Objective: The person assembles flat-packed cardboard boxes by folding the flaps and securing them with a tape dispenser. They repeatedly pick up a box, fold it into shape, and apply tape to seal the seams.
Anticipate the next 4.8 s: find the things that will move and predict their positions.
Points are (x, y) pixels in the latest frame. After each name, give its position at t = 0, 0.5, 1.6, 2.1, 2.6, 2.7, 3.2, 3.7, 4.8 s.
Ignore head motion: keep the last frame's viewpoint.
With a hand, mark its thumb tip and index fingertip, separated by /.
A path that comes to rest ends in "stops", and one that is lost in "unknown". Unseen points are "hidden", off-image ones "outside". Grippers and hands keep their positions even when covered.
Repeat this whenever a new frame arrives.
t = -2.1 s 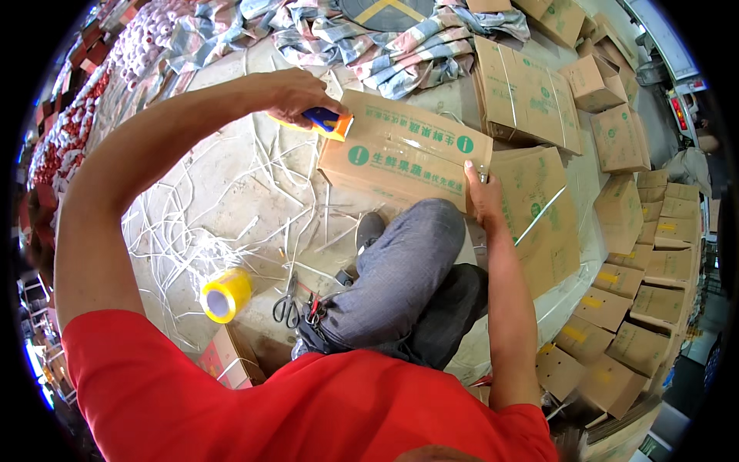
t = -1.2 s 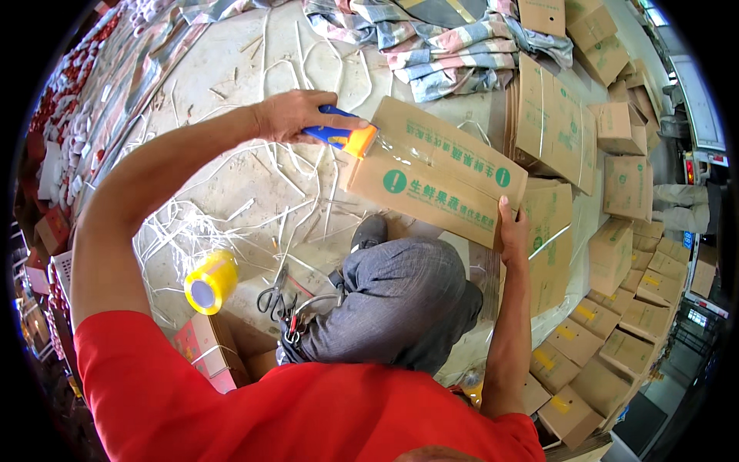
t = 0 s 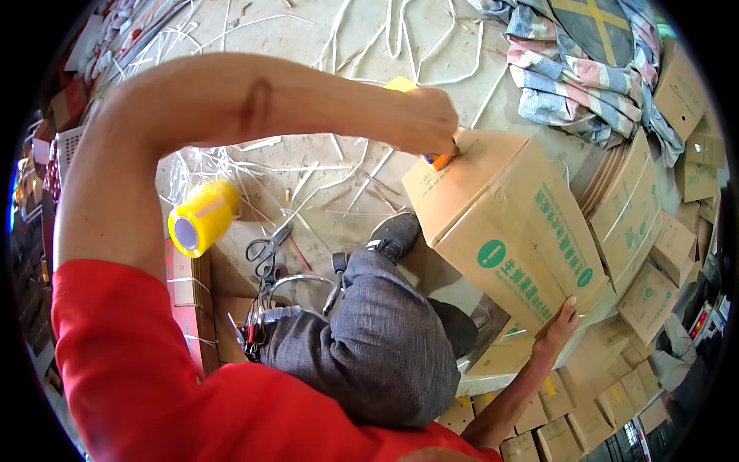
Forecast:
blue and orange tape dispenser: (430, 144) (382, 133) (329, 172) stops
brown cardboard box with green print: (506, 225) (508, 225) (518, 246) (494, 266) hidden hidden hidden hidden hidden
brown cardboard box with green print: (503, 352) (503, 352) (503, 352) (503, 352) (503, 352) (503, 352) (503, 352) (503, 352) (563, 355)
left hand: (413, 150)/(440, 150) (361, 152)/(389, 123) (496, 153)/(495, 126) (481, 204)/(488, 181) unknown
right hand: (574, 296)/(567, 292) (575, 294)/(569, 288) (582, 310)/(572, 299) (564, 318)/(559, 312) (423, 350)/(438, 346) (425, 341)/(446, 337) (430, 363)/(450, 356) (445, 346)/(457, 332) (520, 390)/(523, 384)

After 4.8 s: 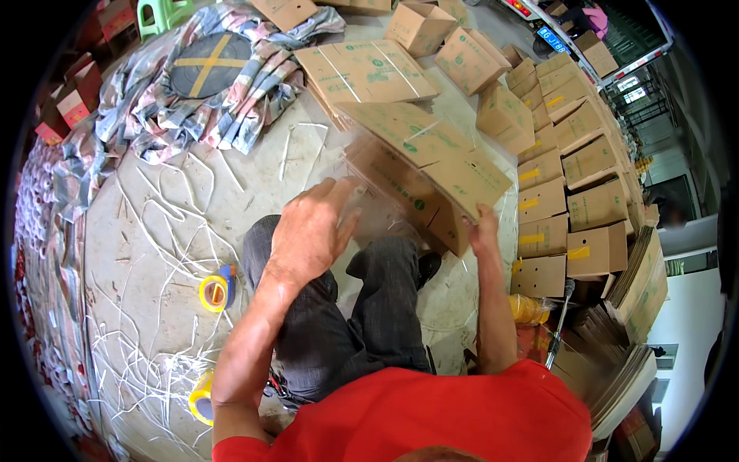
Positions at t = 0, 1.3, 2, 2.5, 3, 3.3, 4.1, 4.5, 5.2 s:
brown cardboard box with green print: (427, 156) (320, 223) (303, 200) (274, 168) (289, 185) (287, 176) (273, 181) (278, 181) (279, 190)
left hand: (354, 217)/(355, 183) (226, 178)/(187, 166) (209, 184)/(191, 182) (201, 168)/(196, 154) (255, 197)/(241, 186) (269, 218)/(257, 201) (271, 180)/(261, 164) (308, 106)/(291, 112) (313, 173)/(319, 144)
right hand: (480, 206)/(478, 201) (388, 205)/(385, 203) (382, 196)/(389, 191) (349, 155)/(352, 157) (310, 179)/(318, 178) (314, 160)/(311, 158) (340, 181)/(342, 173) (339, 175)/(343, 166) (340, 175)/(345, 164)

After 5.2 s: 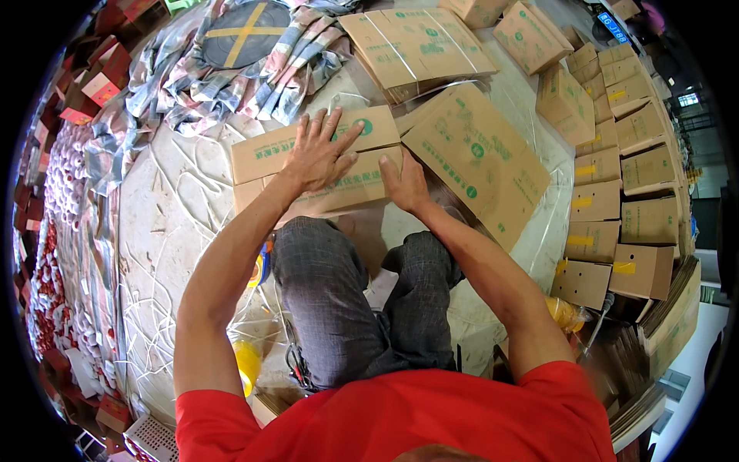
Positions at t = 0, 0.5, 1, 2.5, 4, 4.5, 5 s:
blue and orange tape dispenser: (260, 268) (260, 268) (260, 268) (289, 165) (349, 135) (346, 141) (352, 142)
brown cardboard box with green print: (318, 167) (317, 170) (313, 175) (303, 176) stops
left hand: (354, 154)/(361, 122) (348, 169)/(356, 133) (348, 171)/(353, 132) (309, 189)/(278, 145) (343, 160)/(362, 113) (333, 163)/(355, 128) (339, 164)/(356, 136)
right hand: (384, 158)/(390, 144) (383, 155)/(380, 152) (385, 137)/(378, 149) (372, 133)/(368, 144) (374, 125)/(365, 137) (435, 126)/(440, 143) (411, 152)/(414, 166)

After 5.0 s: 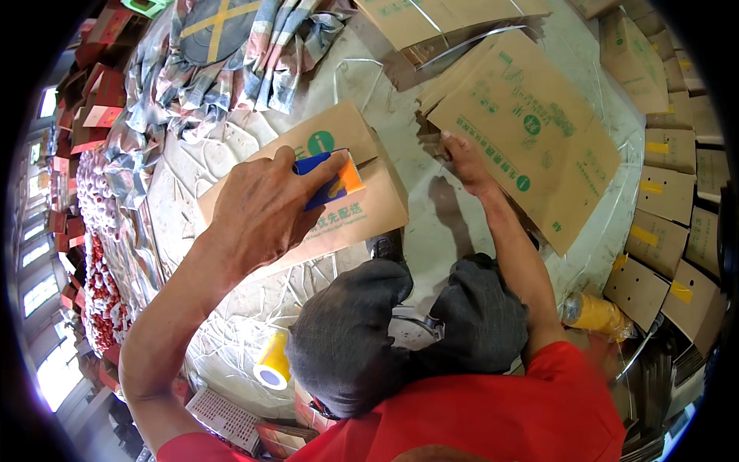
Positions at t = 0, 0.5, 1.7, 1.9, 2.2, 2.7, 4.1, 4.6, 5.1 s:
blue and orange tape dispenser: (327, 179) (325, 179) (309, 159) (318, 160) (335, 157) (325, 175) (254, 236) (283, 216) (271, 242)
brown cardboard box with green print: (309, 191) (324, 186) (287, 186) (290, 197) (298, 199) (289, 208) (320, 185) (319, 189) (323, 184)
left hand: (320, 204)/(338, 158) (311, 209)/(339, 159) (343, 160)/(346, 150) (349, 172)/(351, 161) (360, 161)/(368, 149) (324, 167)/(324, 163) (269, 246)/(256, 219) (289, 226)/(292, 205) (283, 244)/(278, 219)
right hand: (443, 133)/(448, 152) (389, 164)/(391, 175) (399, 109)/(389, 104) (400, 132)/(393, 139) (393, 131)/(403, 142) (373, 134)/(386, 138) (444, 98)/(456, 104) (449, 94)/(454, 103) (456, 95)/(455, 105)

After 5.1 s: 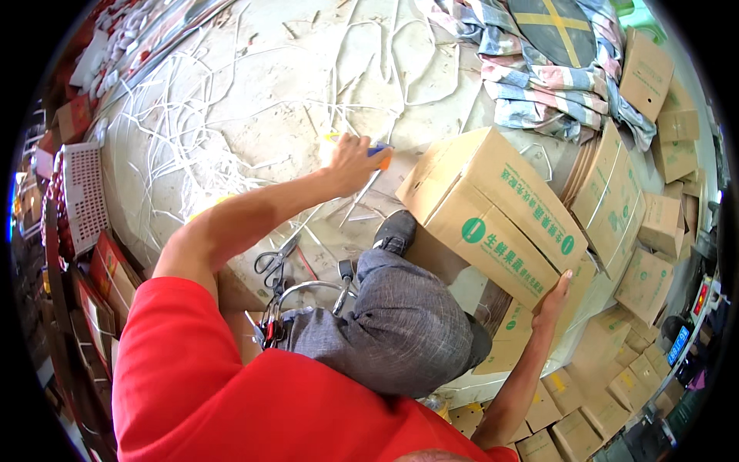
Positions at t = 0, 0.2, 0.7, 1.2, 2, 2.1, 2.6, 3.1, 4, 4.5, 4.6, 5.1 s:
blue and orange tape dispenser: (364, 152) (334, 172) (321, 185) stops
brown cardboard box with green print: (491, 214) (496, 212) (495, 226) (484, 218) (543, 208) (543, 207) (568, 218) (532, 206) (545, 168) (573, 215) (612, 213) (709, 198)
left hand: (367, 166)/(391, 148) (332, 187)/(352, 164) (424, 146)/(422, 119) (444, 122)/(446, 123) (499, 223)/(516, 203) (516, 259)/(544, 224) (550, 313)/(580, 274) (537, 292)/(549, 258) (507, 319)/(518, 316) (554, 322)/(584, 304) (546, 322)/(567, 307) (541, 304)/(554, 287)
right hand: (569, 272)/(554, 264) (573, 269)/(559, 261) (574, 274)/(560, 266) (569, 272)/(559, 267) (562, 300)/(555, 282) (560, 296)/(553, 276) (593, 362)/(590, 330) (560, 335)/(562, 324) (519, 324)/(535, 319) (611, 343)/(618, 331) (631, 366)/(639, 354) (714, 249)/(722, 242)

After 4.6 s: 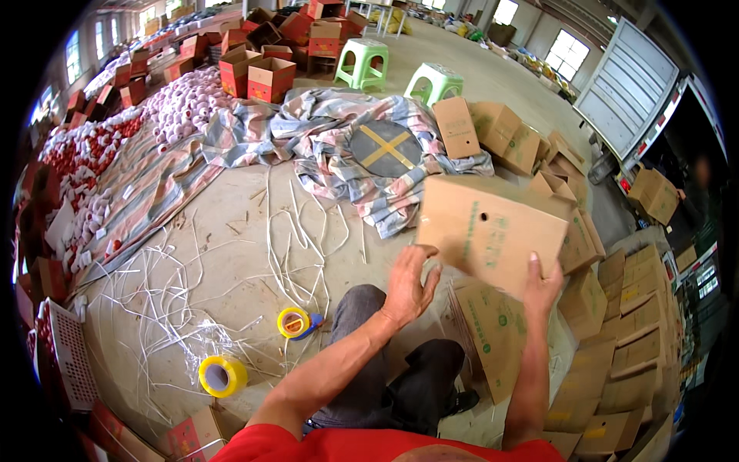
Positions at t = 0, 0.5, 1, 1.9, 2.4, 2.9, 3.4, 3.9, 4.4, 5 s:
brown cardboard box with green print: (494, 233) (550, 152) stops
brown cardboard box with green print: (497, 335) (497, 335) (497, 335) (497, 335) (505, 316) (496, 301) (509, 306) (485, 288) (433, 317) (449, 302)
left hand: (436, 269)/(434, 253) (449, 283)/(448, 271) (424, 297)/(427, 286) (432, 297)/(442, 284) (403, 307)/(410, 288) (406, 311)/(412, 289) (416, 304)/(418, 285) (409, 280)/(403, 256) (380, 243)/(384, 253) (383, 236)/(362, 214)
right hand: (534, 255)/(539, 250) (521, 164)/(531, 155) (509, 225)/(527, 214) (461, 357)/(459, 361) (469, 356)/(493, 341) (468, 352)/(486, 333) (497, 342)/(507, 328) (530, 296)/(534, 286) (468, 306)/(472, 293) (482, 308)/(489, 297)

